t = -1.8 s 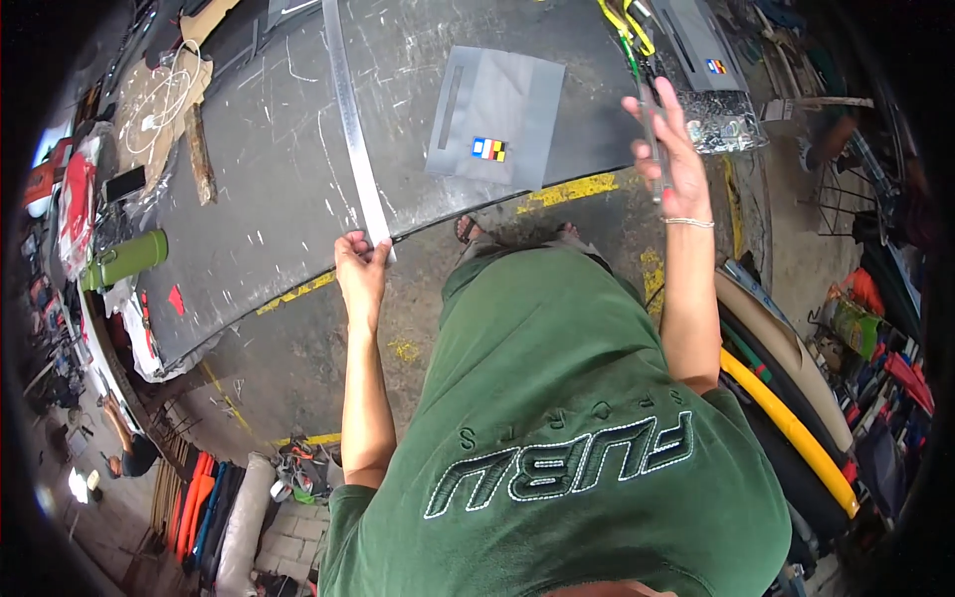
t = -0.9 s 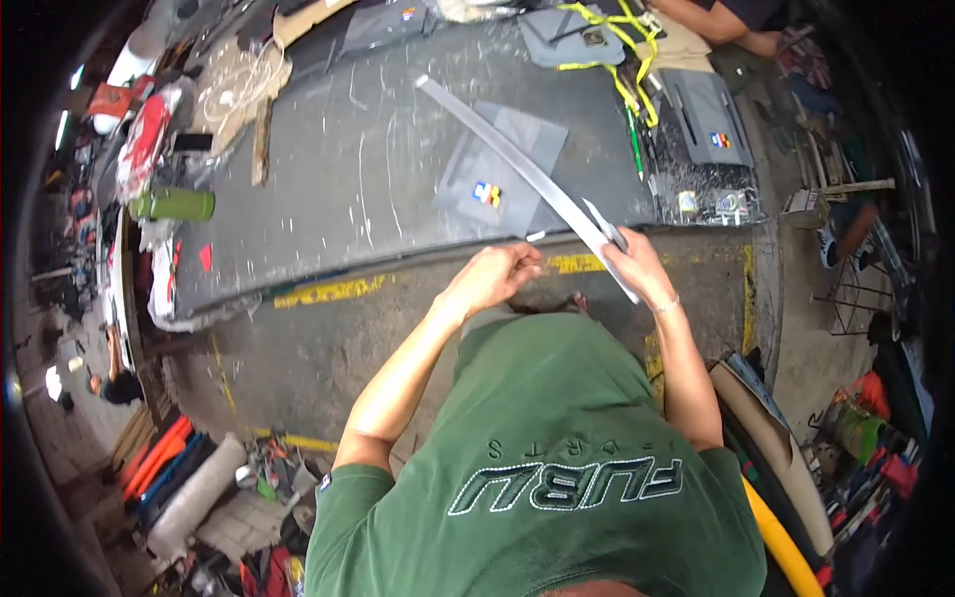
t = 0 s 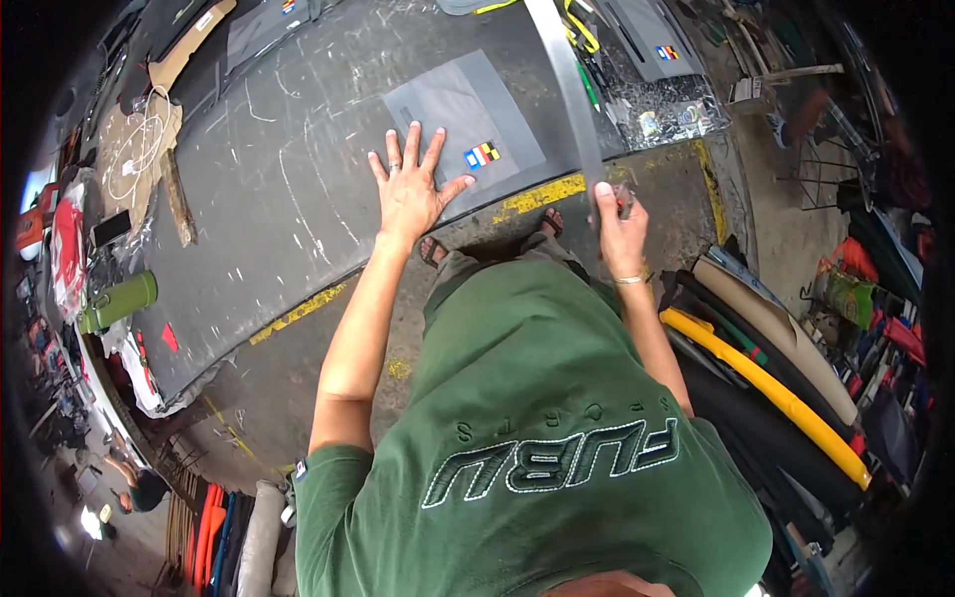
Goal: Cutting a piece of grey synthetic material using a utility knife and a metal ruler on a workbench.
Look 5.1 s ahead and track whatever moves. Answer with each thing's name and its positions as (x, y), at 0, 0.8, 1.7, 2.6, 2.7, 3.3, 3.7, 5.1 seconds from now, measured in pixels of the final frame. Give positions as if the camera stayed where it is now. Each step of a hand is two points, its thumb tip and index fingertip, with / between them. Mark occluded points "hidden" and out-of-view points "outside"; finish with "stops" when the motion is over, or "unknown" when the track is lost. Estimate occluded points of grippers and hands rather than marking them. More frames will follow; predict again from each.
long metal ruler: (573, 93) (501, 135) (505, 135) (510, 142) stops
utility knife: (622, 197) (569, 215) (561, 187) (555, 173) (554, 173) (556, 175) stops
right hand: (604, 187)/(602, 200) (559, 219)/(567, 221) (546, 196)/(542, 203) (540, 181)/(540, 192) stops

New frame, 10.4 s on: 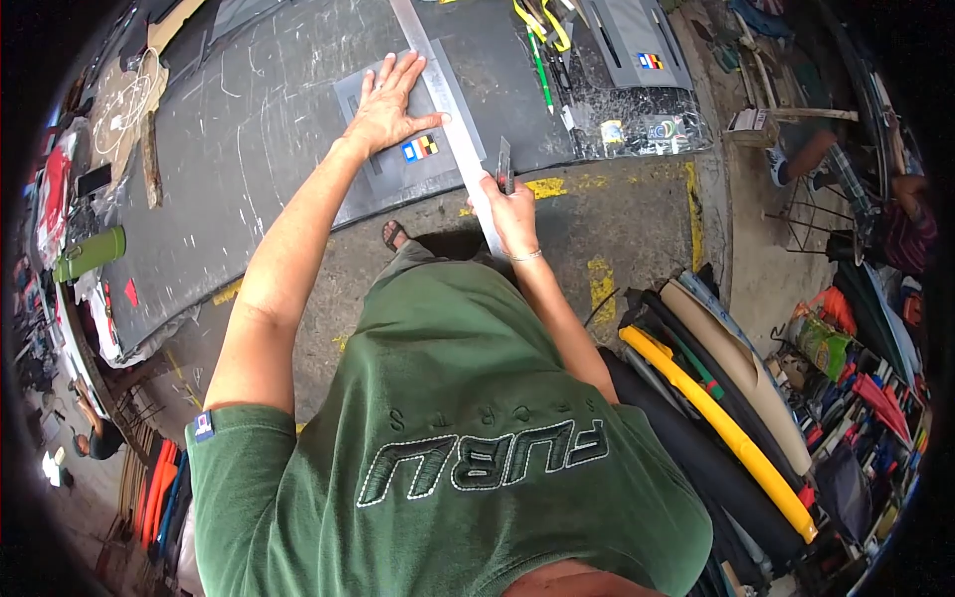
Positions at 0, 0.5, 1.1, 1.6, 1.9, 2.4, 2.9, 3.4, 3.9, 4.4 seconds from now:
utility knife: (506, 166) (507, 166) (506, 166) (507, 166) (507, 166) (508, 166) (506, 165) (507, 162) (586, 257) (565, 278)
right hand: (486, 174)/(482, 186) (487, 176)/(482, 185) (486, 175)/(484, 182) (486, 176)/(483, 183) (485, 176)/(483, 182) (485, 177)/(483, 182) (486, 174)/(483, 186) (495, 170)/(489, 185) (573, 247)/(575, 265) (555, 277)/(556, 293)

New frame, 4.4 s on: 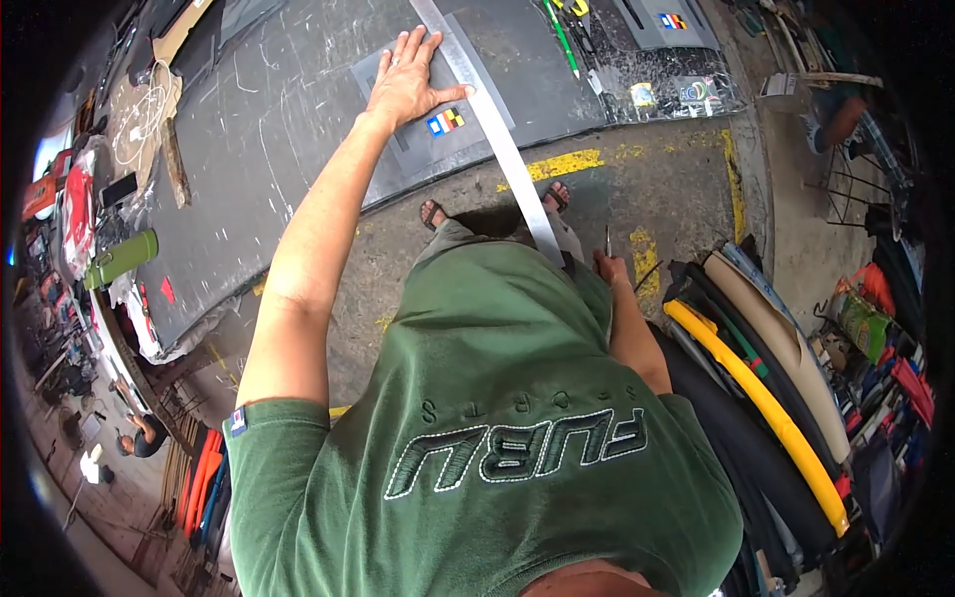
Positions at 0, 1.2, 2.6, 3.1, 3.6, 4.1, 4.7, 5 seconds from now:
long metal ruler: hidden (502, 127) (509, 130) (510, 131) (518, 133) (509, 132) (508, 134) (524, 137)
utility knife: (607, 249) (487, 54) (486, 61) (490, 73) (507, 104) (520, 132) (609, 121) (578, 69)
right hand: (597, 249)/(599, 265) (496, 71)/(490, 34) (497, 66)/(486, 36) (508, 90)/(495, 50) (522, 129)/(506, 86) (539, 159)/(526, 115) (622, 133)/(618, 98) (593, 35)/(595, 20)

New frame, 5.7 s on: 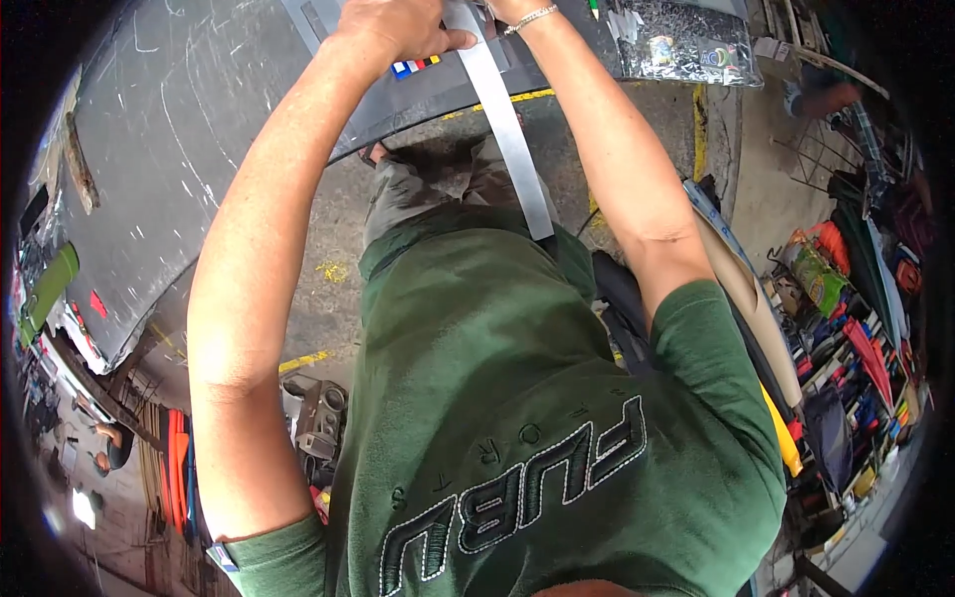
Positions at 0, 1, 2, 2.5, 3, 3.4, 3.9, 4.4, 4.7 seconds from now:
long metal ruler: (486, 79) (510, 80) (497, 77) (503, 55) (483, 35) (483, 35) outside (487, 6) (496, 14)
utility knife: hidden hidden hidden (601, 4) (613, 98) (589, 133) (598, 147) (579, 151) (585, 161)
grey synthetic sheet with flag patch: (400, 36) (400, 36) (400, 36) (400, 36) (407, 22) (410, 20) (382, 6) (481, 8) (481, 8)
left hand: (457, 21)/outside (492, 41)/outside (480, 41)/outside (475, 40)/outside (439, 33)/outside outside (324, 24)/(316, 36) (319, 43)/(328, 40) (342, 44)/(334, 22)
right hand: outside outside outside outside (619, 144)/(592, 119) (560, 137)/(570, 127) (583, 130)/(600, 133) (563, 139)/(578, 147) (567, 148)/(576, 154)

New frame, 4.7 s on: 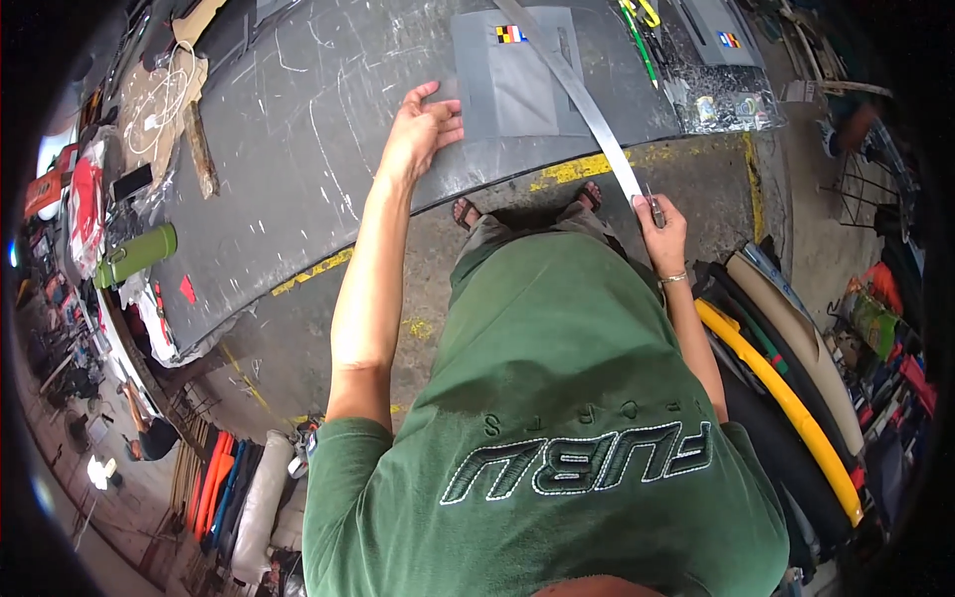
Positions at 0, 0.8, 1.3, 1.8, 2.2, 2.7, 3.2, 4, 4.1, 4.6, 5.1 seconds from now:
long metal ruler: (575, 87) (585, 95) (528, 118) (527, 125) stops
utility knife: (655, 209) (650, 214) (593, 202) (586, 188) (585, 166) stops
left hand: (459, 106)/(446, 88) (499, 131)/(459, 70) unknown
right hand: (640, 197)/(647, 204) (632, 203)/(636, 208) (581, 199)/(594, 204) (571, 191)/(576, 195) (565, 171)/(569, 178) (559, 166)/(565, 177) (560, 165)/(567, 174) (560, 163)/(569, 174) (561, 163)/(569, 174) (562, 163)/(569, 170) (561, 166)/(568, 178)

